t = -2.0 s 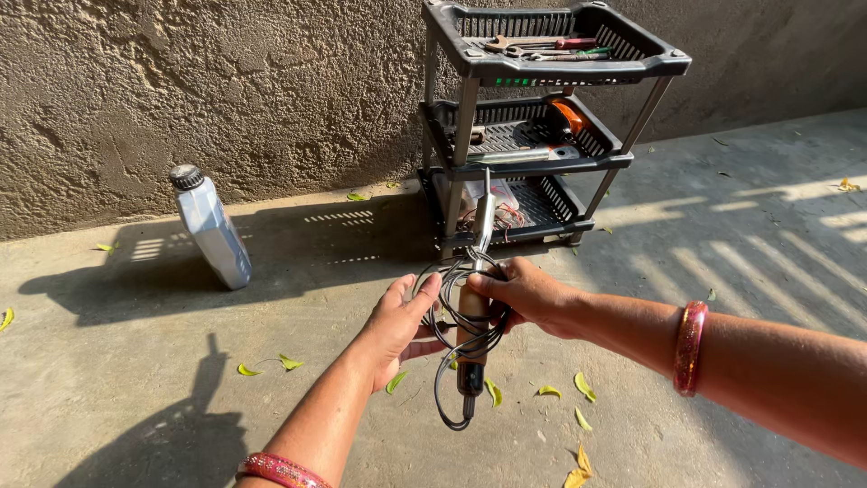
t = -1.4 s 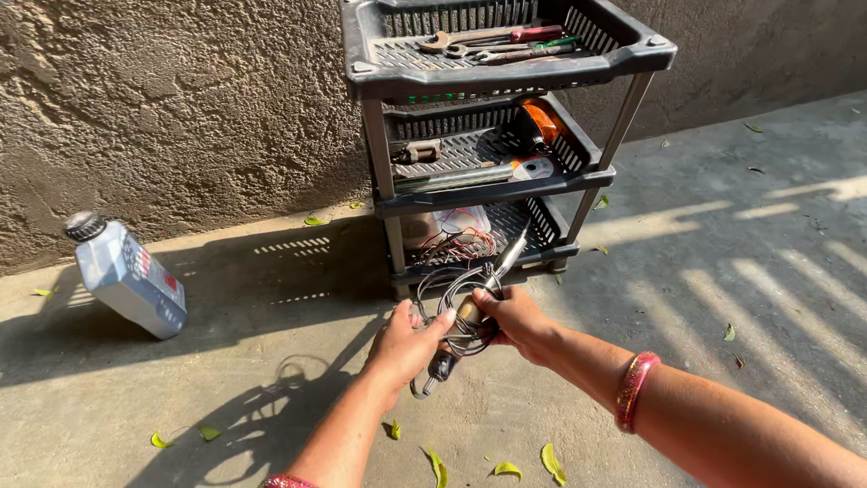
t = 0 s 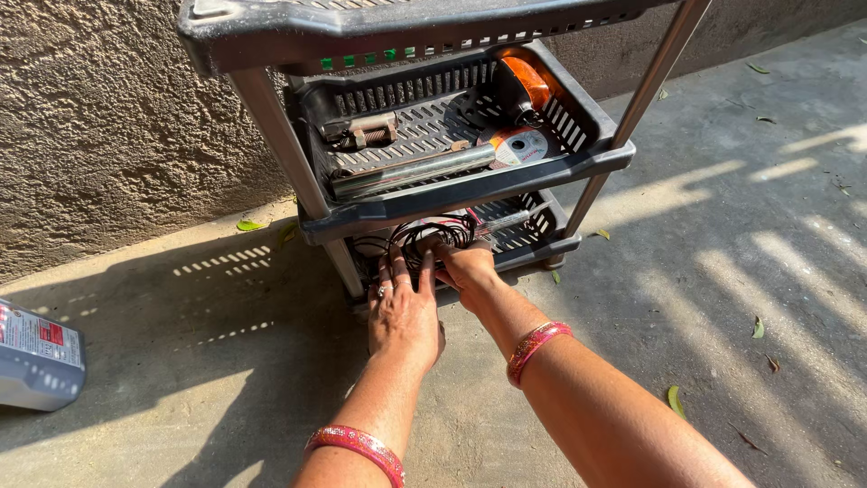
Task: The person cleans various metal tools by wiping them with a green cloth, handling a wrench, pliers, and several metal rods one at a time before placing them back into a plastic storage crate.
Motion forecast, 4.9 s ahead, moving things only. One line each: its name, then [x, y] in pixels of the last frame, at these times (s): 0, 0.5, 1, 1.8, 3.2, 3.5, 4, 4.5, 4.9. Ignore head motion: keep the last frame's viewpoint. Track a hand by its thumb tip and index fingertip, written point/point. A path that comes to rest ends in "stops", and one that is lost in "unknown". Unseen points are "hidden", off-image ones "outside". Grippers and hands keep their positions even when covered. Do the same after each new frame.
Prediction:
soldering iron with coiled black cord: [431, 244] [430, 250] [429, 248] [428, 244] [418, 245] [418, 257] [418, 257] [418, 257] hidden
left hand: [414, 319]/[422, 252] [413, 322]/[415, 256] [418, 327]/[416, 265] [439, 331]/[418, 264] [423, 346]/[399, 268] [362, 408]/[320, 320] outside outside unknown
right hand: [432, 243]/[435, 252] [461, 262]/[483, 223] [462, 272]/[440, 252] [461, 285]/[448, 249] [446, 311]/[411, 261] [368, 368]/[333, 310] outside outside unknown

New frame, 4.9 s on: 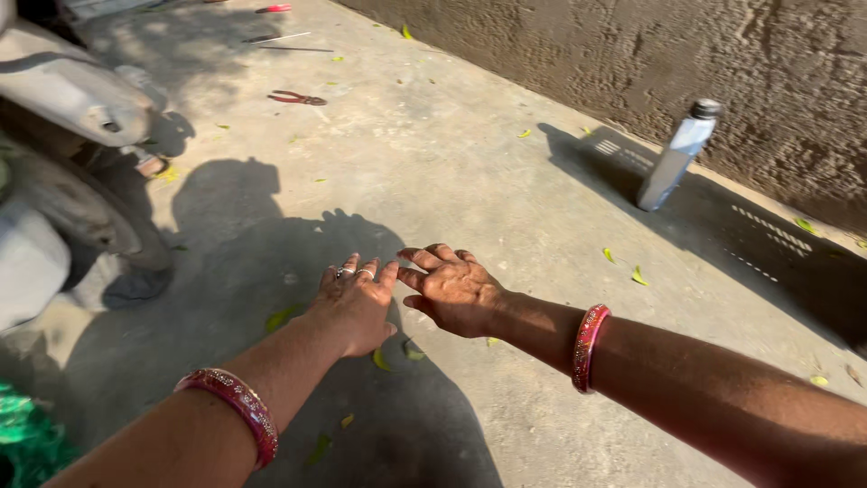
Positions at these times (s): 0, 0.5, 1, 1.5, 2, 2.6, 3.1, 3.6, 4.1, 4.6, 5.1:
green cloth: [27, 436] [27, 436] [27, 436] [48, 440] [82, 434] outside outside outside outside outside outside
left hand: [393, 330]/[389, 260] [67, 455]/[54, 383] outside outside outside outside unknown
right hand: [410, 307]/[397, 273] [60, 452]/[23, 407] outside outside outside/[44, 379] outside unknown

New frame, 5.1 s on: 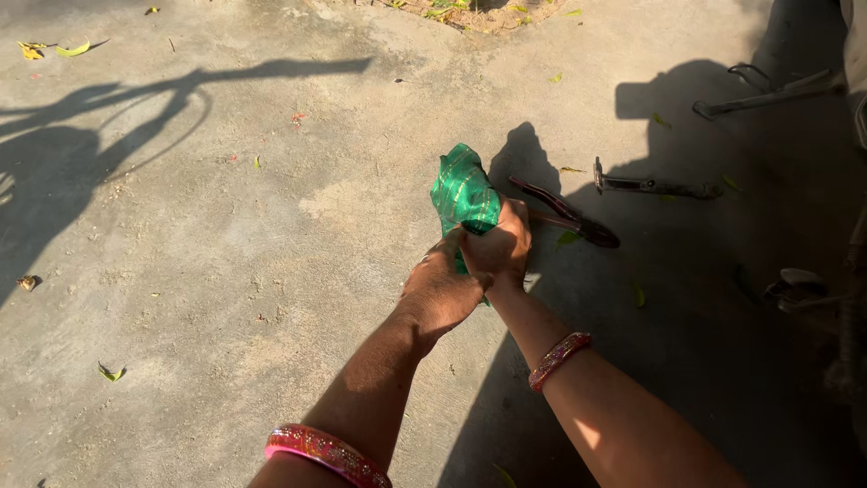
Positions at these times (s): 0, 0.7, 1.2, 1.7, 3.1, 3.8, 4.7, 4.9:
green cloth: [466, 206] [594, 204] [622, 260] [542, 187] [626, 84] [594, 35] [604, 56] [577, 44]
red-handled pliers: [569, 217] [569, 217] [555, 215] [517, 158] [465, 56] [457, 28] [443, 50] [443, 47]
left hand: [489, 283]/[459, 223] [526, 231]/[533, 188] [538, 234]/[542, 222] [530, 164]/[515, 174] [452, 51]/[440, 107] [440, 24]/[421, 68] [427, 40]/[427, 62] [427, 39]/[429, 59]
right hand: [459, 225]/[482, 201] [585, 211]/[619, 193] [608, 247]/[653, 227] [540, 186]/[556, 119] [620, 56]/[611, 1] outside [612, 27]/outside [594, 40]/outside

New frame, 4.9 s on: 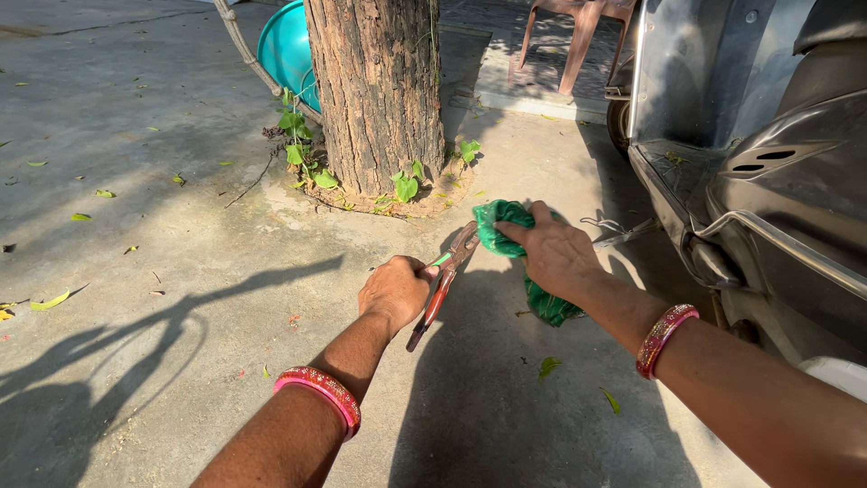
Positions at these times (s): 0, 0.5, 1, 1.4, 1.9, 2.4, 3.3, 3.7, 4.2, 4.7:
green cloth: [526, 258] [529, 262] [517, 266] [540, 264] [530, 362] [469, 350] [540, 385] [603, 358] [600, 370] [604, 370]
red-handled pliers: [444, 274] [445, 277] [423, 272] [440, 277] [435, 249] [427, 280] [417, 349] [428, 359] stops
metal kickstand rod with forked end: [579, 312] [579, 312] [579, 312] [579, 312] [579, 312] [579, 312] [579, 312] [579, 312] [577, 318] [532, 336]
left hand: [433, 271]/[430, 279] [437, 273]/[428, 280] [418, 270]/[406, 279] [433, 275]/[424, 280] [417, 244]/[432, 264] [426, 292]/[440, 291] [434, 366]/[421, 352] [526, 337]/[522, 320] [548, 319]/[541, 330] [495, 342]/[500, 353]
right hand: [536, 255]/[509, 221] [521, 243]/[508, 211] [507, 258]/[496, 209] [533, 249]/[524, 214] [507, 344]/[490, 305] [455, 352]/[439, 305] [528, 367]/[528, 340] [601, 341]/[612, 322] [589, 360]/[603, 336] [594, 355]/[604, 331]

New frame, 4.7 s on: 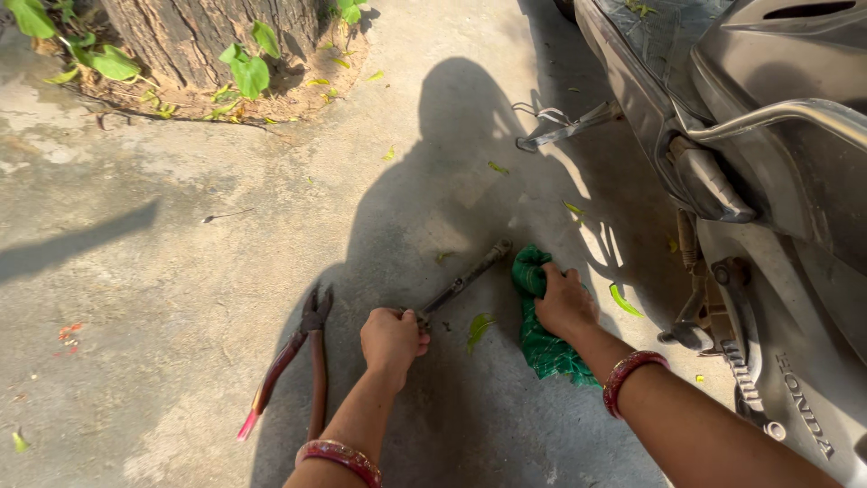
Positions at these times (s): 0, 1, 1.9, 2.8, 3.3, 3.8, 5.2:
green cloth: [546, 314] [403, 292] [390, 367] [265, 406] [330, 285] [366, 309] [354, 309]
metal kickstand rod with forked end: [458, 286] [336, 324] [201, 349] [240, 379] [269, 384] [227, 412] [250, 408]
left hand: [409, 310]/[417, 322] [312, 415]/[325, 409] [311, 430]/[279, 353] [280, 428]/[283, 391] [232, 379]/[288, 396] [244, 416]/[236, 371] [245, 399]/[242, 353]
right hand: [535, 299]/[546, 264] [403, 272]/[398, 223] [364, 363]/[329, 292] [303, 416]/[208, 407] [353, 299]/[320, 217] [393, 311]/[330, 250] [378, 329]/[315, 254]

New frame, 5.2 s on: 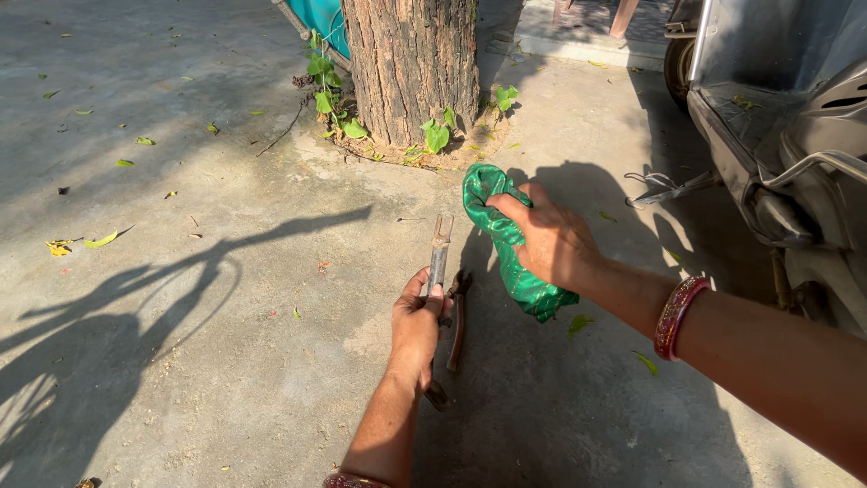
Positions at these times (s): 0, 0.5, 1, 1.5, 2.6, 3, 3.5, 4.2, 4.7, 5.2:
green cloth: [512, 241] [512, 250] [524, 241] [523, 265] [532, 275] [533, 257] [556, 255] [550, 308] [548, 311] [518, 282]
metal kickstand rod with forked end: [435, 301] [422, 306] [432, 306] [440, 311] [438, 317] [419, 321] [428, 329] [417, 334] [425, 338] [433, 339]
left hand: [438, 289]/[435, 271] [434, 306]/[426, 283] [441, 309]/[433, 286] [446, 314]/[439, 290] [454, 321]/[450, 293] [435, 319]/[431, 295] [448, 325]/[442, 300] [437, 331]/[450, 306] [449, 331]/[453, 309] [461, 319]/[453, 296]
right hand: [524, 254]/[497, 208] [517, 265]/[464, 244] [533, 258]/[490, 231] [540, 263]/[490, 247] [544, 274]/[502, 248] [553, 263]/[498, 235] [561, 252]/[513, 226] [539, 287]/[507, 275] [529, 313]/[519, 298] [519, 288]/[470, 275]

